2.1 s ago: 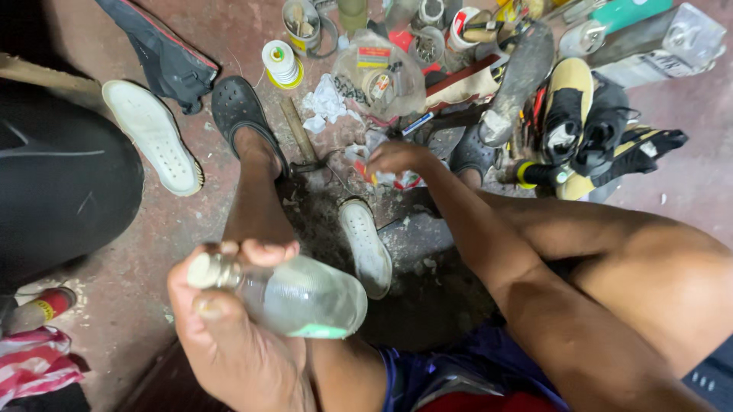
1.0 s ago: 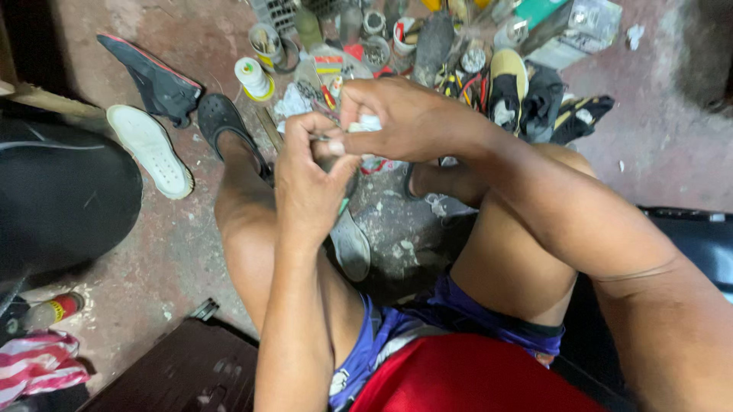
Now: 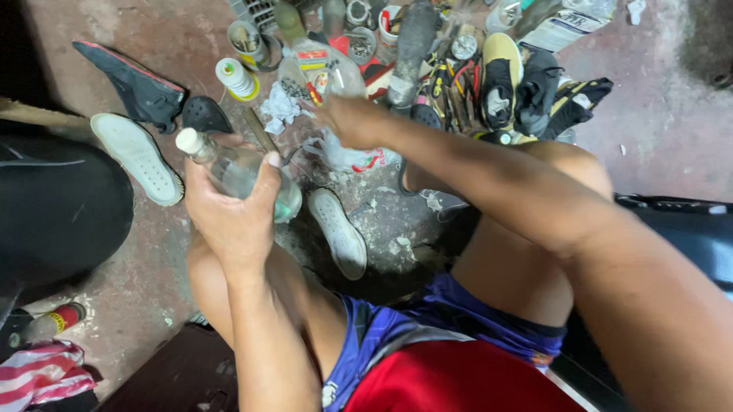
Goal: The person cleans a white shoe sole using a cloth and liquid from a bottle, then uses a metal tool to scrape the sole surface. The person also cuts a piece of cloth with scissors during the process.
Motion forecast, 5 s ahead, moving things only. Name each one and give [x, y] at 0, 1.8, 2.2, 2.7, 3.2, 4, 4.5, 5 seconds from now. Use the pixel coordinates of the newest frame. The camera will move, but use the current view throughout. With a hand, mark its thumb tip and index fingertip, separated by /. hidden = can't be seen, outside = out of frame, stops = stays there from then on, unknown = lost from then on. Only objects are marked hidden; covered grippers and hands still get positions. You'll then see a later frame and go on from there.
clear glass bottle with green label: [246, 175] [212, 174] [267, 178] [308, 190] [320, 195] [321, 185] [320, 182] [314, 176]
small cream bottle cap: [189, 141] [134, 126] [163, 155] [236, 156] [310, 156] [408, 64] stops
white plastic bag with red print: [349, 154] [320, 26] [337, 43] stops
left hand: [272, 158]/[235, 144] [247, 157]/[208, 142] [299, 173]/[267, 161] [335, 189]/[304, 156] [349, 205]/[332, 168] [350, 192]/[335, 169] [350, 188]/[333, 162] [344, 176]/[323, 152]
right hand: [324, 127]/[315, 117] [333, 15]/[332, 10] [277, 97]/[298, 108] [295, 162]/[333, 147] [320, 153]/[347, 140] [419, 64]/[404, 59] [416, 54]/[407, 40] unknown

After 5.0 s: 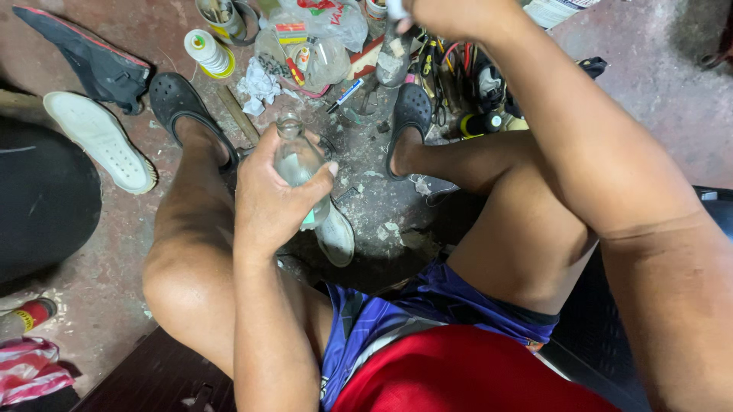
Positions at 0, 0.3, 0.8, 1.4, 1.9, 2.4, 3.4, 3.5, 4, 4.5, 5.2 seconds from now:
clear glass bottle with green label: [299, 169] [286, 157] [281, 162] [298, 156] [309, 164] [307, 182] [312, 188] [315, 187] [312, 202] [310, 193] [286, 97]
small white cloth wad: hidden [343, 114] [323, 138] [311, 103] [320, 118] [316, 118] [328, 128] [328, 131] [330, 153] [328, 139] [314, 34]
left hand: [331, 170]/[308, 143] [321, 141]/[287, 125] [304, 136]/[284, 128] [329, 151]/[298, 140] [337, 162]/[309, 153] [337, 166]/[312, 158] [343, 179]/[314, 167] [342, 183]/[314, 173] [339, 198]/[309, 183] [337, 188]/[305, 169] [301, 101]/[275, 95]

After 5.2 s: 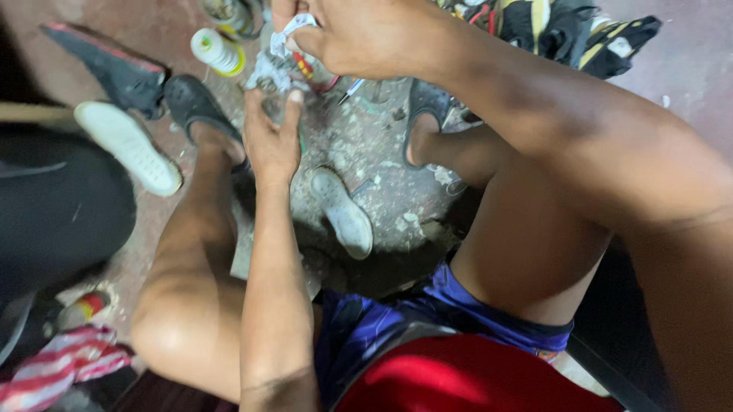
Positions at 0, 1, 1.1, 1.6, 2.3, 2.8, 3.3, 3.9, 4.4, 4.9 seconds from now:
clear glass bottle with green label: [275, 101] [298, 96] [300, 98] [295, 94] [295, 94] [295, 94] hidden hidden hidden hidden
small white cloth wad: [292, 34] [372, 34] [373, 33] [375, 27] [327, 11] [331, 110] [402, 213] [312, 180] [354, 212] [370, 240]
white shoe sole: [342, 213] [342, 213] [342, 213] [342, 213] [342, 203] [319, 176] [283, 193] [281, 188] [277, 193] [276, 203]
left hand: [295, 101]/[268, 95] [319, 101]/[284, 84] [316, 113]/[279, 93] [271, 144]/[268, 143] [335, 188]/[317, 194] [299, 175]/[298, 160] [120, 174]/[226, 95] [133, 179]/[224, 86] [131, 201]/[227, 94] [136, 213]/[222, 104]
right hand: [298, 39]/[291, 29] [375, 37]/[374, 22] [380, 38]/[377, 21] [383, 34]/[380, 18] [391, 25]/[393, 22] [374, 124]/[332, 92] [419, 225]/[395, 202] [338, 192]/[314, 184] [363, 218]/[347, 211] [370, 231]/[353, 227]

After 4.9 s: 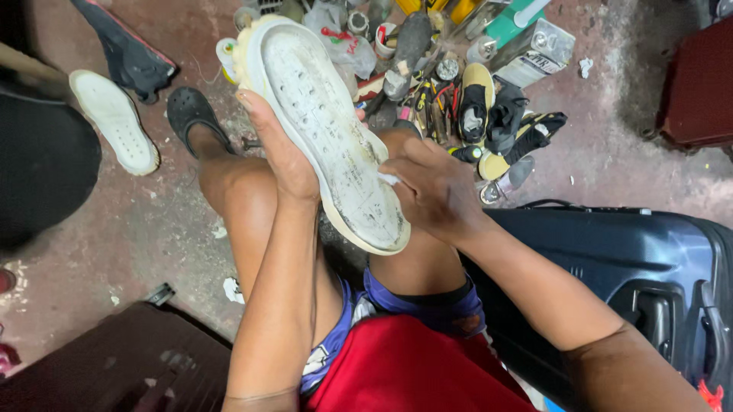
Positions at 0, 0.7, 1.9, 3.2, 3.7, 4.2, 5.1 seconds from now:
small white cloth wad: [388, 177] [370, 142] [361, 126] [354, 108] [393, 210] [382, 121] [395, 171]
white shoe sole: [324, 134] [328, 129] [328, 131] [342, 142] [344, 144] [354, 112] [342, 98]
left hand: [233, 101]/[307, 54] [237, 102]/[308, 60] [216, 97]/[297, 54] [259, 98]/[319, 58] [248, 102]/[335, 72] [289, 78]/[353, 58] [304, 98]/[367, 67]
right hand: [388, 172]/[379, 162] [378, 148]/[372, 140] [371, 137]/[366, 127] [358, 113]/[355, 106] [395, 205]/[385, 193] [380, 132]/[382, 125] [390, 165]/[394, 161]

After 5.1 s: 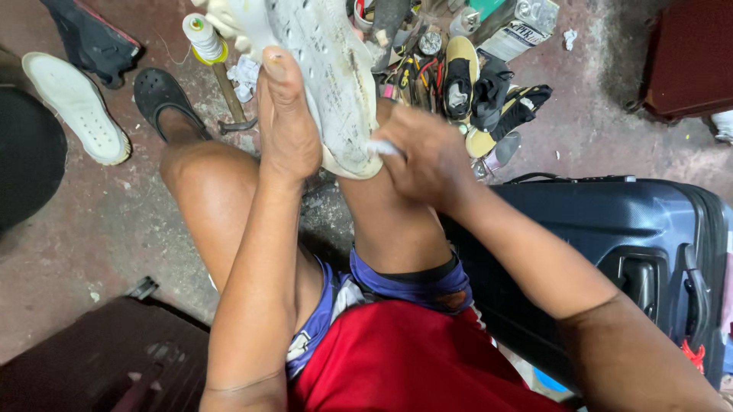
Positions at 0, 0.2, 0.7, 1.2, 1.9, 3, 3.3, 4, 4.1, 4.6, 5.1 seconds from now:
small white cloth wad: [381, 148] [376, 150] [379, 121] [379, 155] [381, 113] [379, 167] [365, 172] [313, 186] [314, 184] [318, 196] [307, 176]
white shoe sole: [326, 74] [331, 76] [329, 81] [333, 86] [320, 83] [301, 171] [243, 140] [274, 98] [274, 93] [277, 94] [291, 101]
left hand: [282, 60]/[350, 34] [298, 95]/[347, 48] [302, 117]/[339, 60] [324, 147]/[335, 108] [293, 135]/[339, 75] [320, 229]/[324, 91] [264, 205]/[304, 84] [222, 120]/[336, 79] [215, 118]/[322, 73] [221, 111]/[311, 64] [231, 110]/[338, 73]
right hand: [376, 142]/[380, 136] [377, 155]/[378, 147] [383, 129]/[382, 121] [379, 163]/[376, 152] [382, 116]/[378, 102] [380, 169]/[380, 160] [370, 182]/[362, 171] [335, 193]/[322, 180] [334, 192]/[324, 179] [340, 206]/[327, 184] [326, 177]/[320, 164]

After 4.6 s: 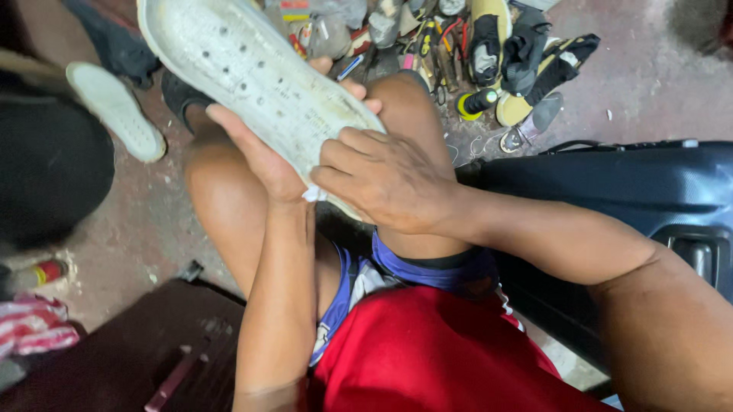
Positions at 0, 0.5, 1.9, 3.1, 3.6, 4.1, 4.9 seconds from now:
small white cloth wad: [314, 192] [300, 174] [316, 191] [278, 163] [269, 197] [248, 143] [225, 106]
white shoe sole: [263, 92] [279, 96] [292, 91] [301, 138] [270, 134] [295, 140] [305, 141]
left hand: [209, 115]/[295, 55] [220, 113]/[326, 61] [211, 100]/[292, 44] [200, 98]/[276, 57] [165, 107]/[258, 58] [186, 99]/[261, 57] [198, 101]/[253, 50]
right hand: [338, 201]/[322, 179] [319, 172]/[312, 160] [336, 190]/[322, 174] [287, 157]/[280, 142] [288, 194]/[277, 178] [285, 145]/[268, 129] [246, 119]/[235, 101]

